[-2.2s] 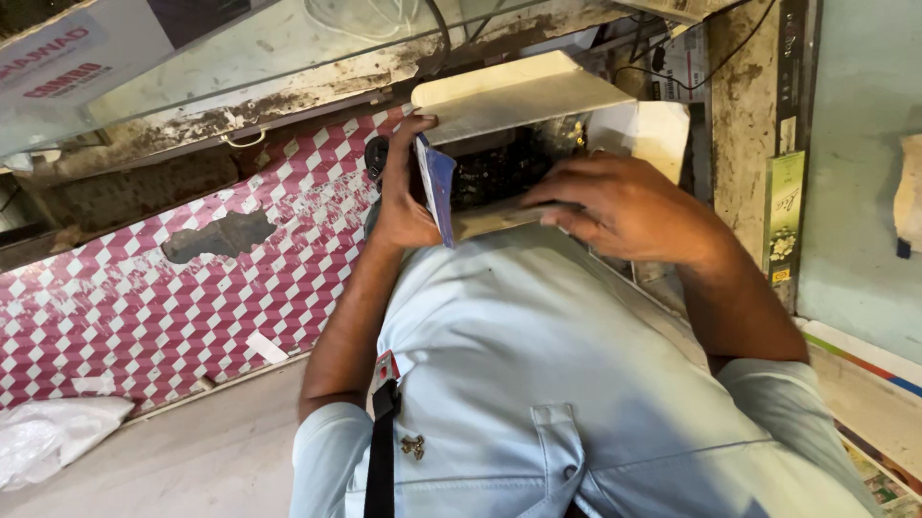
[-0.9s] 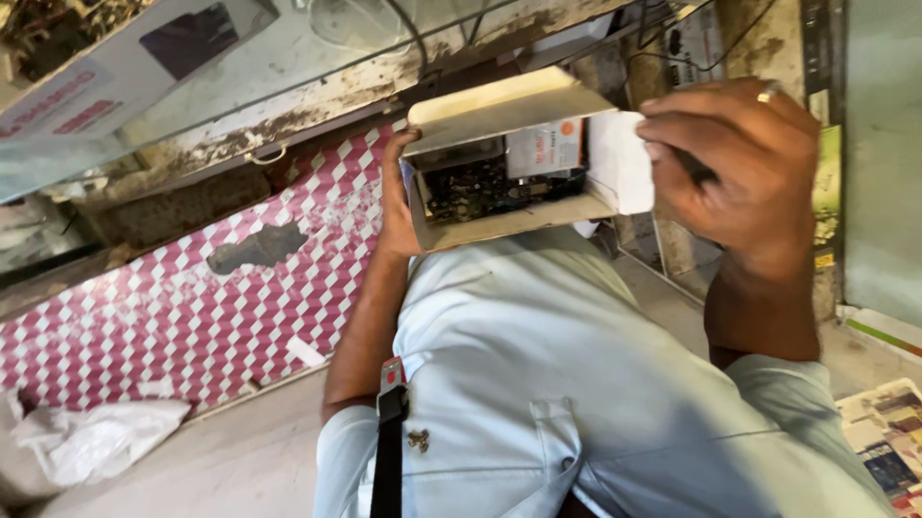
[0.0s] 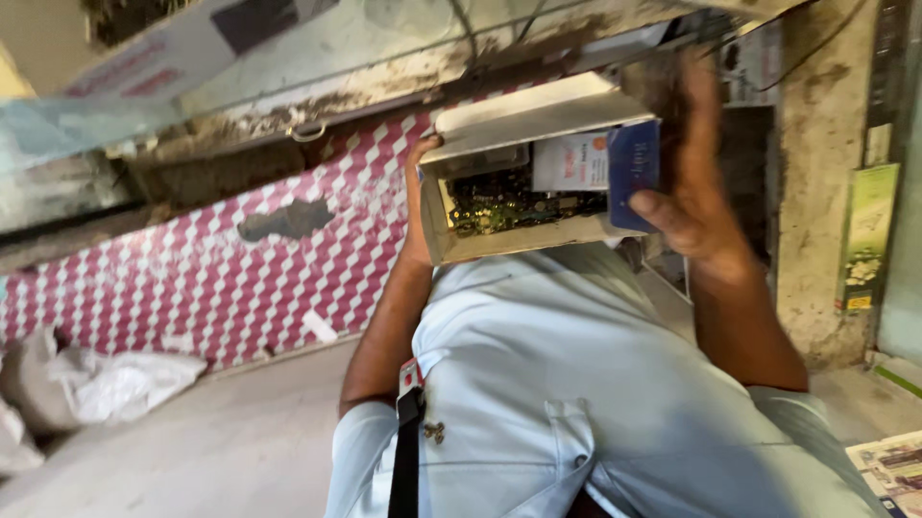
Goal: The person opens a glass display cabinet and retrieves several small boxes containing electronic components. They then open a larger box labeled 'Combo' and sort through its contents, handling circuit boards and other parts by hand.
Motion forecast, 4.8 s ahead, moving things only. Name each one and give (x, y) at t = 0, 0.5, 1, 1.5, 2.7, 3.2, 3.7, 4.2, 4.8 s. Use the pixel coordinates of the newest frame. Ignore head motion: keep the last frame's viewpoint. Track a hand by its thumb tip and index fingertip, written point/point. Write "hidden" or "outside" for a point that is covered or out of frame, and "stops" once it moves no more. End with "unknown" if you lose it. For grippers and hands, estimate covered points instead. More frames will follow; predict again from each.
small blue and white Combo LCD cardboard box: (536, 176) (528, 162) (533, 155) (516, 165) (591, 188) (580, 190) (578, 187) (577, 177) (586, 170)
left hand: (488, 232)/(438, 138) (474, 198)/(444, 97) (466, 186)/(471, 135) (449, 150)/(446, 115) (528, 202)/(553, 145) (533, 214)/(547, 139) (532, 203)/(543, 142) (538, 201)/(543, 139) (528, 192)/(521, 107)
right hand: (632, 204)/(685, 79) (602, 198)/(629, 91) (599, 159)/(594, 106) (587, 169)/(584, 114) (678, 230)/(649, 142) (627, 235)/(638, 150) (622, 214)/(638, 151) (625, 205)/(647, 144) (652, 197)/(650, 112)

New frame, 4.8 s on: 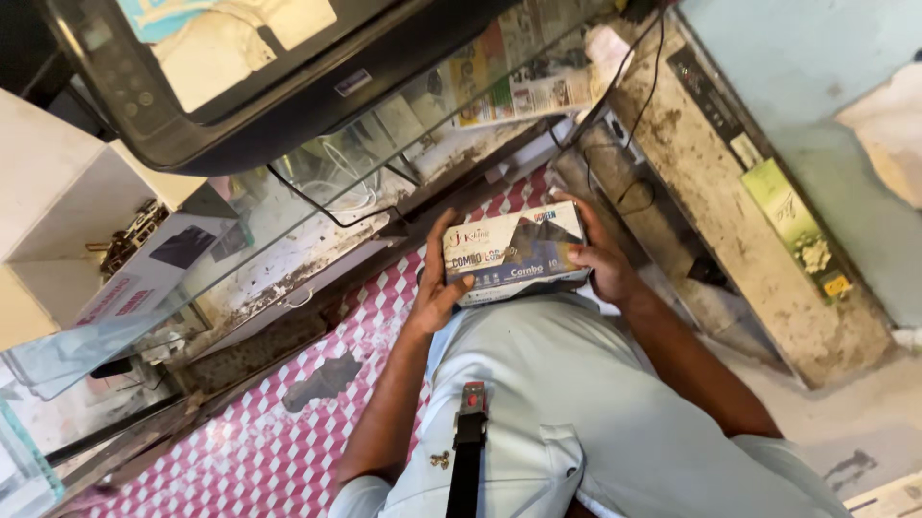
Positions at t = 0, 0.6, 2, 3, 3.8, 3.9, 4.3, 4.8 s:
small blue and white Combo LCD cardboard box: (516, 253) (500, 263) (432, 298) (433, 301) (444, 283) (443, 278) (440, 300) (456, 280)
left hand: (471, 283)/(451, 219) (439, 297)/(449, 253) (429, 351)/(361, 272) (432, 341)/(371, 283) (452, 332)/(392, 278) (451, 331)/(390, 277) (451, 338)/(395, 277) (445, 334)/(402, 264)
right hand: (574, 262)/(557, 197) (565, 261)/(540, 191) (485, 266)/(455, 236) (471, 320)/(412, 275) (451, 323)/(396, 307) (454, 322)/(397, 307) (445, 291)/(404, 247) (473, 245)/(443, 220)

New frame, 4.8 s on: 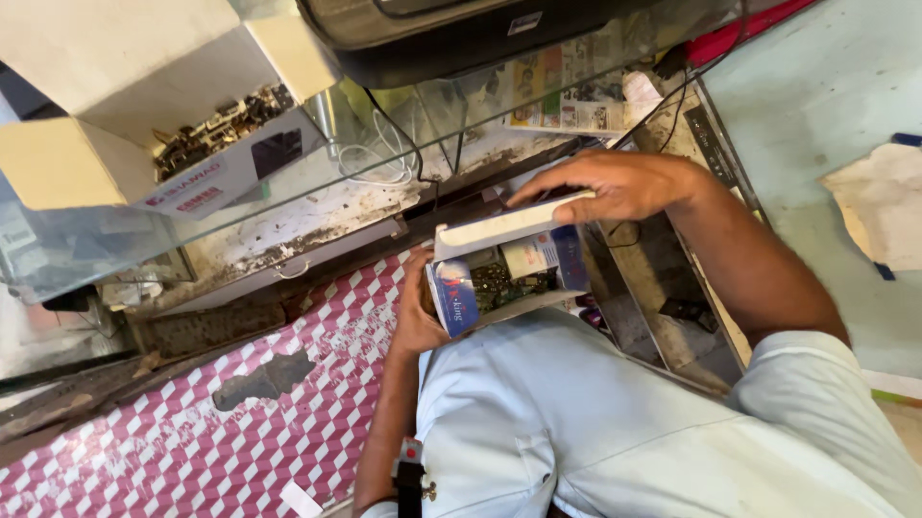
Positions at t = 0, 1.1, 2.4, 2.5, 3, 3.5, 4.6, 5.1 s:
small blue and white Combo LCD cardboard box: (509, 266) (473, 267) (406, 400) (400, 411) (381, 414) (368, 352) (383, 345) (412, 296)
left hand: (475, 328)/(437, 253) (464, 334)/(404, 262) (413, 442)/(345, 416) (415, 458)/(345, 426) (346, 434)/(345, 416) (315, 380)/(317, 356) (321, 370)/(338, 346) (355, 335)/(358, 325)
right hand: (560, 221)/(518, 201) (514, 295)/(476, 255) (430, 397)/(382, 370) (425, 405)/(374, 372) (385, 416)/(308, 385) (406, 366)/(372, 246) (444, 281)/(423, 272) (501, 227)/(481, 210)

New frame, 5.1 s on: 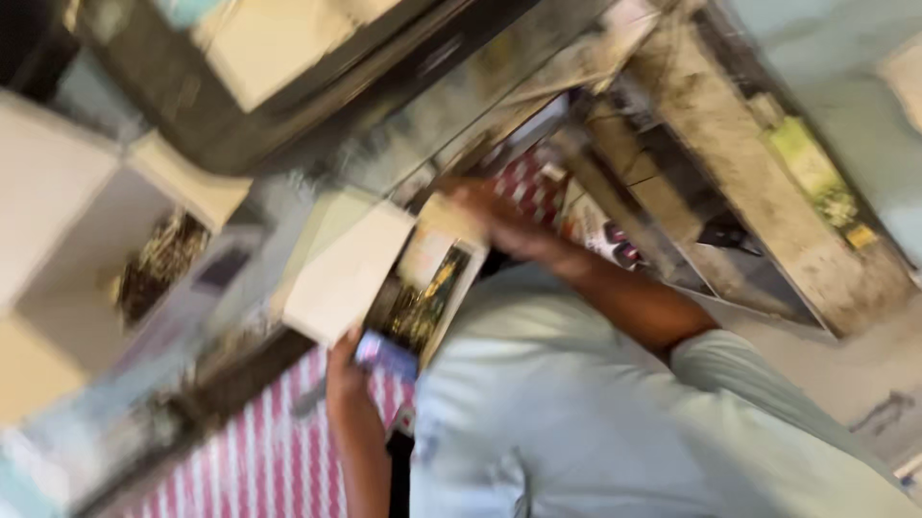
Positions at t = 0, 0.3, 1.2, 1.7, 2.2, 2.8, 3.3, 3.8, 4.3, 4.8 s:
small blue and white Combo LCD cardboard box: (401, 285) (408, 245) (360, 263) (373, 249) (375, 251) (376, 243) (381, 243) (384, 245) (381, 251) (388, 261)
left hand: (357, 329)/(360, 317) (370, 290)/(363, 262) (355, 308)/(353, 271) (364, 292)/(369, 259) (359, 289)/(371, 259) (359, 280)/(374, 252) (362, 280)/(380, 257) (362, 279)/(382, 262) (362, 284)/(379, 263) (356, 297)/(365, 266)
right hand: (469, 205)/(448, 190) (473, 255)/(467, 237) (403, 289)/(372, 261) (419, 293)/(377, 252) (414, 292)/(377, 250) (418, 288)/(391, 253) (427, 275)/(396, 254) (428, 277)/(387, 258) (434, 267)/(411, 248) (426, 270)/(414, 265)

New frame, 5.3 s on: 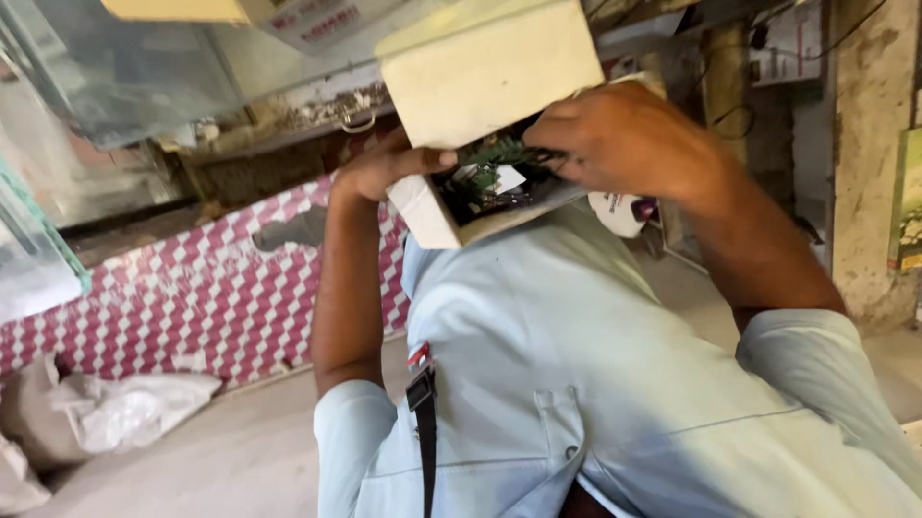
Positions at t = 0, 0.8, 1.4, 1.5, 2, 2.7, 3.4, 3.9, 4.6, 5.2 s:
small blue and white Combo LCD cardboard box: (501, 141) (500, 141) (507, 140) (507, 142) (420, 175) (456, 169) (470, 160) (462, 168) (460, 168) (454, 175)
small white packet with orange label: hidden (573, 142) hidden hidden hidden hidden (500, 167) (493, 177) (482, 194) (449, 199)
left hand: (443, 162)/(447, 130) (444, 161)/(452, 133) (454, 168)/(464, 137) (453, 165)/(464, 137) (384, 195)/(387, 174) (411, 189)/(416, 158) (419, 182)/(428, 148) (409, 189)/(417, 154) (402, 200)/(417, 167) (408, 198)/(421, 160)
right hand: (565, 167)/(532, 140) (549, 168)/(523, 117) (505, 211)/(512, 129) (494, 204)/(506, 128) (491, 192)/(487, 185) (499, 191)/(502, 176) (529, 190)/(525, 162) (516, 209)/(499, 173) (522, 196)/(491, 170) (507, 187)/(476, 154)

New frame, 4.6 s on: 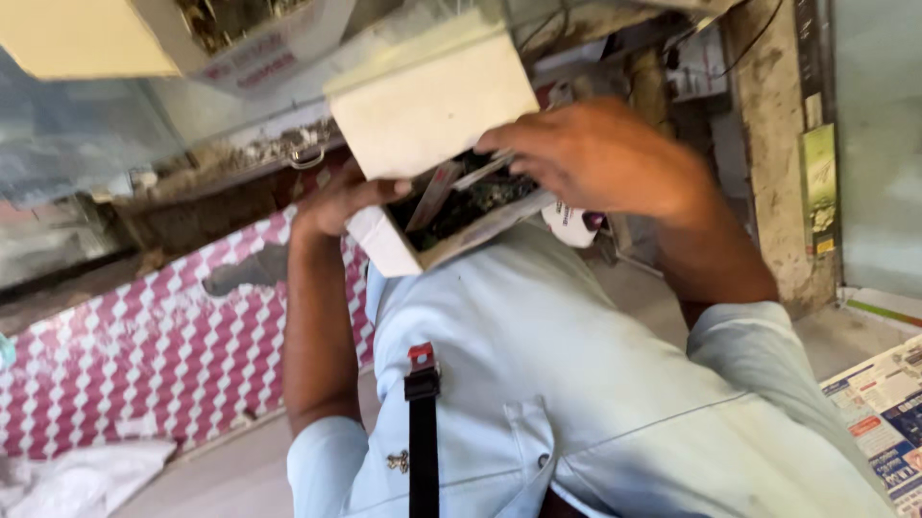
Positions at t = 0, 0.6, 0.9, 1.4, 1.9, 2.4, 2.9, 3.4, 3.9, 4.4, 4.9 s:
small blue and white Combo LCD cardboard box: (449, 158) (445, 164) (434, 144) (416, 161) (406, 170) (397, 169) (395, 175) (378, 184) (383, 185) (427, 156) (427, 151)
small white packet with orange label: (484, 171) (450, 181) (450, 181) (450, 181) (452, 192) hidden hidden hidden hidden hidden hidden
left hand: (395, 193)/(405, 161) (403, 188)/(409, 153) (382, 183)/(391, 163) (372, 183)/(379, 149) (367, 185)/(376, 157) (357, 185)/(368, 164) (355, 189)/(365, 168) (340, 205)/(348, 185) (348, 207)/(354, 195) (387, 175)/(396, 147) (390, 169)/(394, 144)
right hand: (524, 171)/(493, 145) (506, 165)/(475, 133) (501, 155)/(494, 122) (484, 180)/(476, 163) (483, 190)/(474, 185) (462, 214)/(468, 183) (491, 173)/(478, 156) (453, 181)/(460, 178) (457, 218)/(460, 192) (487, 167)/(486, 164) (503, 170)/(494, 160)

